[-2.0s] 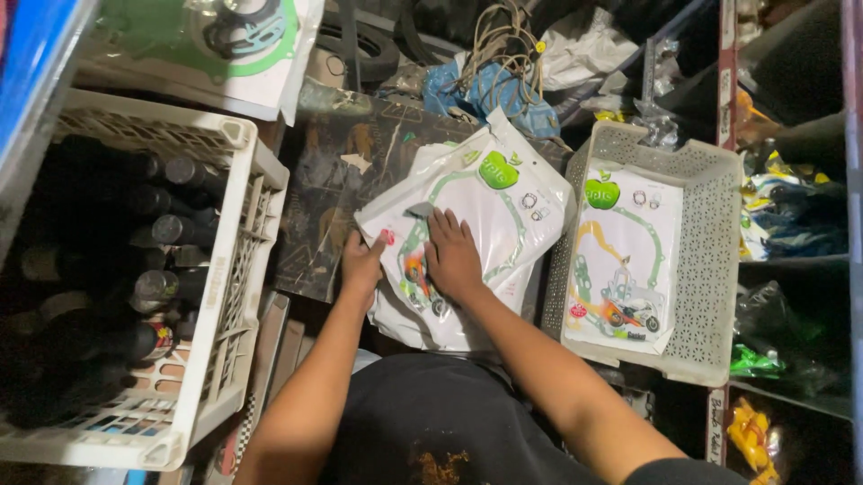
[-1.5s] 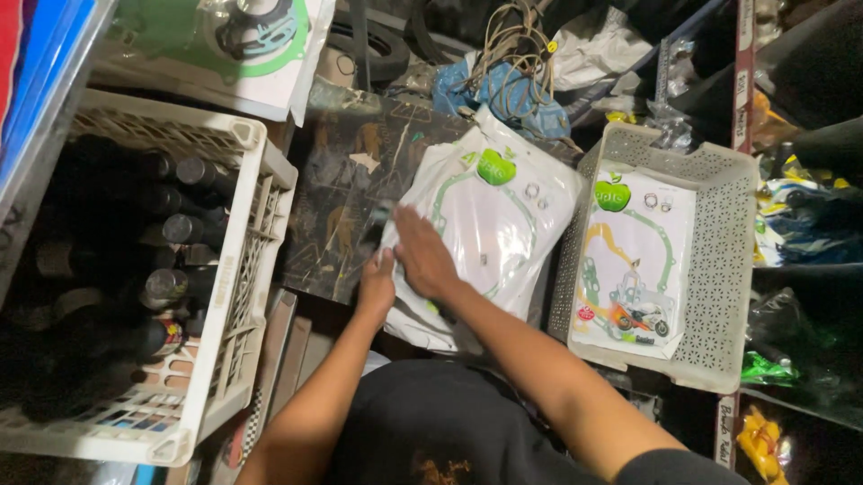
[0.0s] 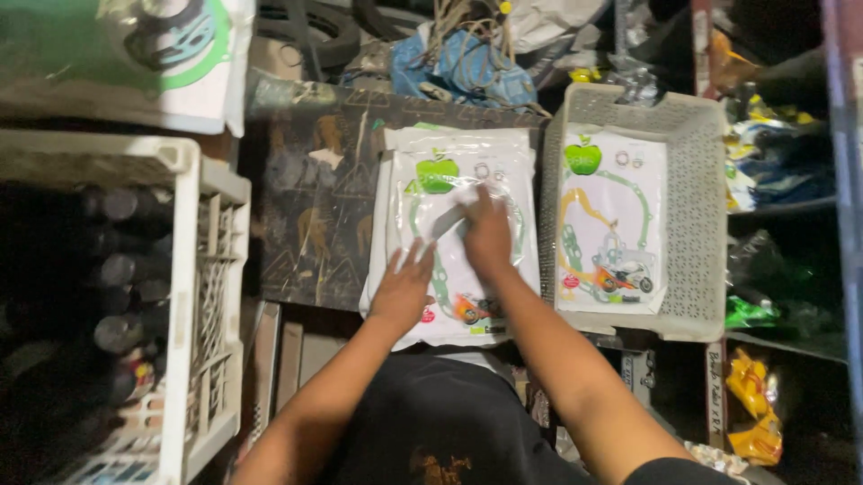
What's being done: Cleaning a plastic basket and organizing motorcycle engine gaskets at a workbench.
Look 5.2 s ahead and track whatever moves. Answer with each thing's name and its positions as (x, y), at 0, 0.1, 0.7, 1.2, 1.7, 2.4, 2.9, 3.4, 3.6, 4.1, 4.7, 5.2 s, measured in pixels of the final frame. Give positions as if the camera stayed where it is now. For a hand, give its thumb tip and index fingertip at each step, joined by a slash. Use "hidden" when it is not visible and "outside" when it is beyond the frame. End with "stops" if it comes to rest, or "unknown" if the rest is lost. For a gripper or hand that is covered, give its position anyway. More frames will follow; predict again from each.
gray cleaning cloth: (452, 218) (482, 190) (426, 200) (452, 157) (461, 134) (448, 209) (457, 249) (494, 230) (445, 193) (497, 203) (517, 221) (458, 189)
packaged green gasket: (461, 236) (462, 232) (455, 231) (453, 233) (453, 228) (466, 266) (470, 304) (458, 298) stops
left hand: (429, 302)/(431, 257) (429, 296)/(433, 252) (435, 294)/(443, 260) (435, 287)/(442, 259) (434, 281)/(435, 267) (442, 288)/(436, 286) (443, 289)/(433, 247) (441, 276)/(428, 236) (438, 274)/(427, 237) (427, 259)/(424, 238) stops
right hand: (468, 220)/(468, 190) (505, 193)/(488, 169) (434, 229)/(422, 200) (435, 191)/(452, 159) (448, 167)/(467, 140) (444, 236)/(451, 204) (463, 279)/(460, 248) (488, 267)/(487, 231) (450, 229)/(441, 199) (487, 227)/(488, 198) (518, 240)/(522, 213) (466, 219)/(457, 188)

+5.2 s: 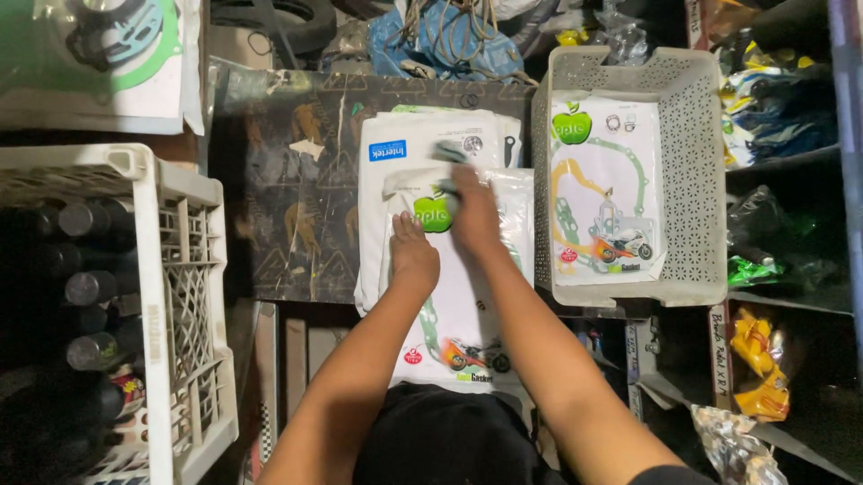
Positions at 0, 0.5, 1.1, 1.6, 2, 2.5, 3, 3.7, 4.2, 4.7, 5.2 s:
gray cleaning cloth: (450, 172) (462, 239) (500, 247) (550, 161) (488, 218) (466, 190) (413, 189) (464, 110) (454, 142) (416, 201) (400, 229)
packaged green gasket: (458, 280) (458, 278) (432, 258) (438, 197) (438, 229) (445, 228) (440, 215) (439, 223) (447, 219) (450, 213) (446, 220)
left hand: (424, 246)/(414, 222) (438, 261)/(419, 223) (398, 221)/(381, 196) (312, 168)/(297, 147) (422, 267)/(406, 222) (436, 271)/(405, 215) (435, 262)/(422, 242) (426, 281)/(440, 217) (434, 275)/(382, 201) (410, 243)/(398, 202) (391, 201)/(390, 193)
right hand: (461, 202)/(450, 171) (459, 271)/(455, 241) (495, 254)/(513, 225) (557, 196)/(586, 185) (485, 254)/(474, 233) (443, 230)/(456, 191) (395, 220)/(393, 209) (441, 141)/(456, 109) (427, 193)/(439, 156) (399, 243)/(406, 212) (381, 275)/(381, 241)

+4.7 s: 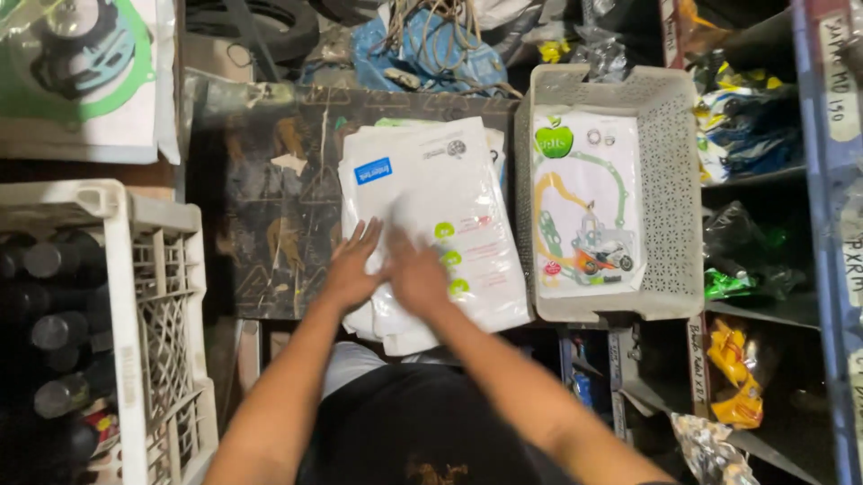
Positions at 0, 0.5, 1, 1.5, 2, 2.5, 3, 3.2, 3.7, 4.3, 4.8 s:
gray cleaning cloth: (399, 222) (384, 252) (403, 242) (407, 255) (468, 270) (665, 216) (616, 229) (597, 234) (552, 246) (480, 222) (484, 172)
packaged green gasket: (434, 232) (430, 238) (438, 197) (434, 200) (416, 149) (505, 162) (572, 192) (571, 201) (587, 202) stops
packaged green and yellow gasket set: (415, 309) (415, 309) (415, 309) (415, 309) (415, 309) (415, 309) (415, 309) (415, 309) (415, 309) (425, 229) (411, 224)
left hand: (394, 265)/(381, 223) (374, 225)/(373, 214) (399, 273)/(389, 231) (382, 251)/(370, 223) (377, 175)/(372, 166) (497, 199)/(488, 176) (560, 223)/(594, 197) (564, 226)/(588, 207) (443, 235)/(447, 219) (365, 248)/(348, 241) (407, 277)/(383, 216)
right hand: (383, 266)/(389, 233) (365, 299)/(365, 264) (392, 279)/(392, 248) (411, 300)/(396, 270) (493, 224)/(462, 217) (630, 208)/(609, 182) (642, 243)/(658, 226) (647, 239)/(658, 213) (557, 215)/(553, 195) (504, 216)/(499, 194) (452, 205)/(475, 178)

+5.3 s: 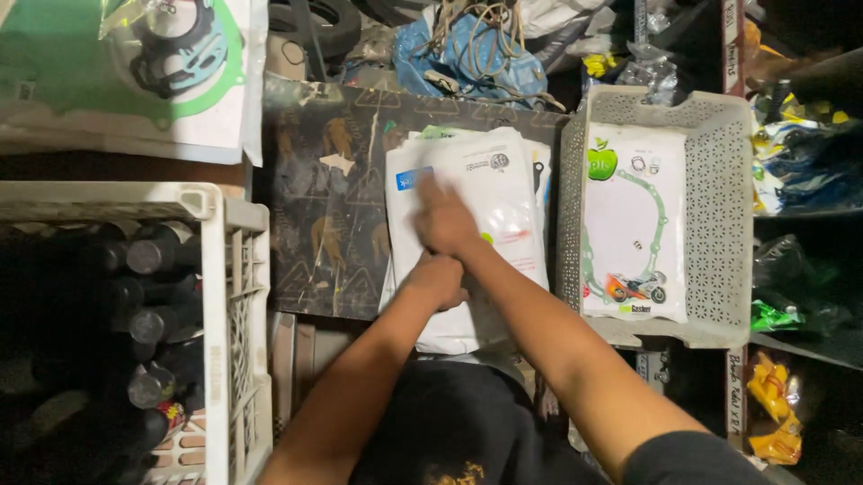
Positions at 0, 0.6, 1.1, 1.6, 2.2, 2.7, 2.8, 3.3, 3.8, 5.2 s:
gray cleaning cloth: (425, 186) (432, 166) (432, 187) (518, 182) (539, 253) (510, 296) (441, 321) (413, 328) (455, 307) (488, 309)
packaged green and yellow gasket set: (465, 236) (459, 244) (459, 241) (465, 258) (482, 272) (468, 281) (461, 278) (474, 271) (443, 257) (475, 208)
left hand: (467, 296)/(455, 279) (455, 289)/(464, 266) (465, 294)/(466, 264) (429, 303)/(409, 285) (414, 289)/(402, 279) (434, 309)/(418, 291) (435, 301)/(428, 299) (402, 304)/(399, 303) (399, 276)/(390, 273) (403, 239)/(412, 227)
right hand: (414, 215)/(419, 176) (442, 193)/(440, 182) (460, 209)/(455, 176) (511, 227)/(516, 193) (515, 283)/(525, 259) (488, 330)/(495, 302) (443, 373)/(433, 342) (430, 368)/(411, 340) (448, 349)/(446, 313) (473, 308)/(480, 283)

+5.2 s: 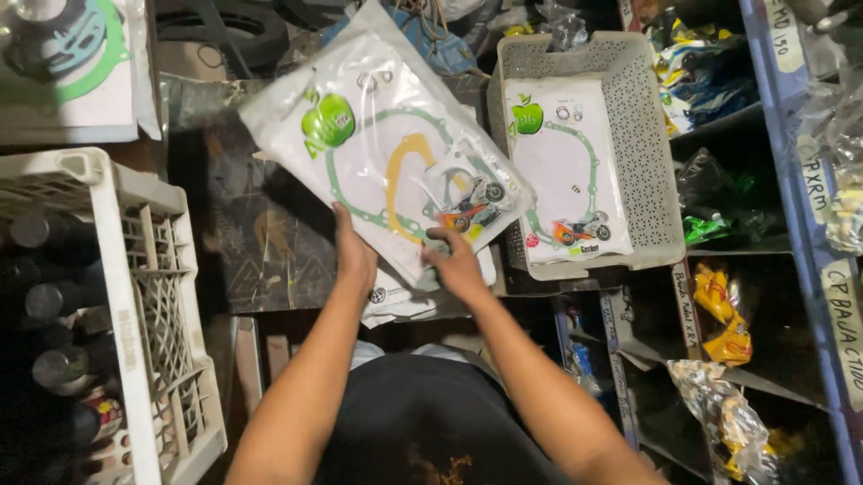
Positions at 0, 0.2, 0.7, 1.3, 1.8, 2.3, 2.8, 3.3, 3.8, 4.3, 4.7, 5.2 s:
gray cleaning cloth: (433, 256) (410, 276) (380, 228) (458, 188) (415, 167) (374, 135) (358, 105) (318, 100) (389, 138) (410, 216) (439, 230) (425, 173)
packaged green and yellow gasket set: (384, 151) (373, 177) (385, 182) (390, 180) (397, 176) (407, 189) (410, 186) (419, 185) (415, 198) (431, 271) (399, 301) (395, 288)
left hand: (333, 202)/(348, 196) (349, 231)/(343, 220) (353, 208)/(358, 225) (355, 208)/(367, 219) (396, 228)/(376, 216) (390, 238)/(366, 215) (389, 237)/(363, 216) (393, 238)/(380, 221) (357, 221)/(351, 204) (366, 277)/(367, 262) (342, 318)/(319, 301) (432, 308)/(413, 267)
right hand: (418, 257)/(422, 235) (407, 282)/(404, 254) (383, 281)/(375, 247) (456, 210)/(460, 181) (405, 212)/(404, 174) (395, 166)/(382, 124) (351, 138)/(347, 107) (337, 145)/(325, 127) (401, 180)/(386, 161) (418, 264)/(410, 232) (439, 285)/(440, 251) (412, 226)/(415, 193)

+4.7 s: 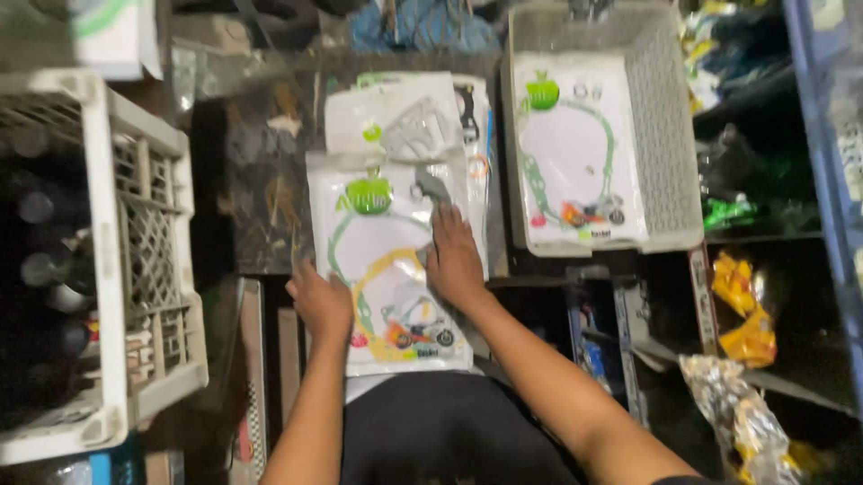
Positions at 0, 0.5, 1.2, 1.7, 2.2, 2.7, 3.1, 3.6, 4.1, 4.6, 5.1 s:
gray cleaning cloth: (434, 193) (425, 139) (310, 187) (306, 187) (441, 145) (445, 213) (439, 257) (464, 294) (436, 281) (521, 202) (602, 168)
packaged green and yellow gasket set: (391, 263) (388, 251) (392, 242) (383, 240) (382, 241) (385, 254) (382, 264) (389, 262) (371, 267) (404, 101) (554, 74)
left hand: (334, 277)/(313, 258) (423, 272)/(407, 232) (408, 260)/(399, 247) (396, 254)/(396, 257) (388, 261)/(402, 225) (403, 260)/(405, 230) (409, 267)/(404, 235) (410, 267)/(398, 237) (306, 284)/(294, 291) (288, 213)/(315, 222) (473, 120)/(450, 93)
right hand: (431, 248)/(434, 214) (410, 192)/(415, 159) (332, 219)/(327, 206) (343, 215)/(321, 198) (437, 197)/(445, 165) (460, 242)/(458, 227) (428, 271)/(448, 259) (457, 297)/(476, 289) (448, 305)/(447, 281) (505, 195)/(512, 182) (588, 177)/(623, 174)

